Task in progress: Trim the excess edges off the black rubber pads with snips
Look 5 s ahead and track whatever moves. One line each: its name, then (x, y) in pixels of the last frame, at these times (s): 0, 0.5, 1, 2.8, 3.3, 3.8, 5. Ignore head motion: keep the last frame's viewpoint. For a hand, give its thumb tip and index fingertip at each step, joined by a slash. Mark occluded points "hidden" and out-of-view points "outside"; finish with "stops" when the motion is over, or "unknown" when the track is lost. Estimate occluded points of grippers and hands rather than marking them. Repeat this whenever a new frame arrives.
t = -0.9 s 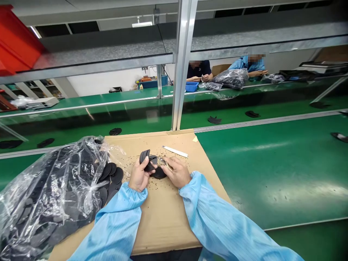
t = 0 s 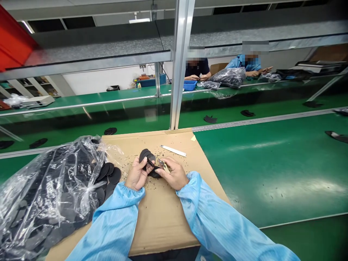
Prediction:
bunch of black rubber pads: (147, 159) (146, 162) (149, 164) hidden (149, 160) (154, 165) (150, 162)
yellow-handled snips: (164, 166) (159, 166) (156, 169) (160, 167) (161, 163) (173, 158) (173, 158)
right hand: (156, 169)/(157, 163) (157, 170)/(156, 163) (156, 173)/(154, 164) (156, 170)/(160, 162) (161, 166)/(161, 161) (159, 169)/(161, 171) (159, 165)/(158, 166)

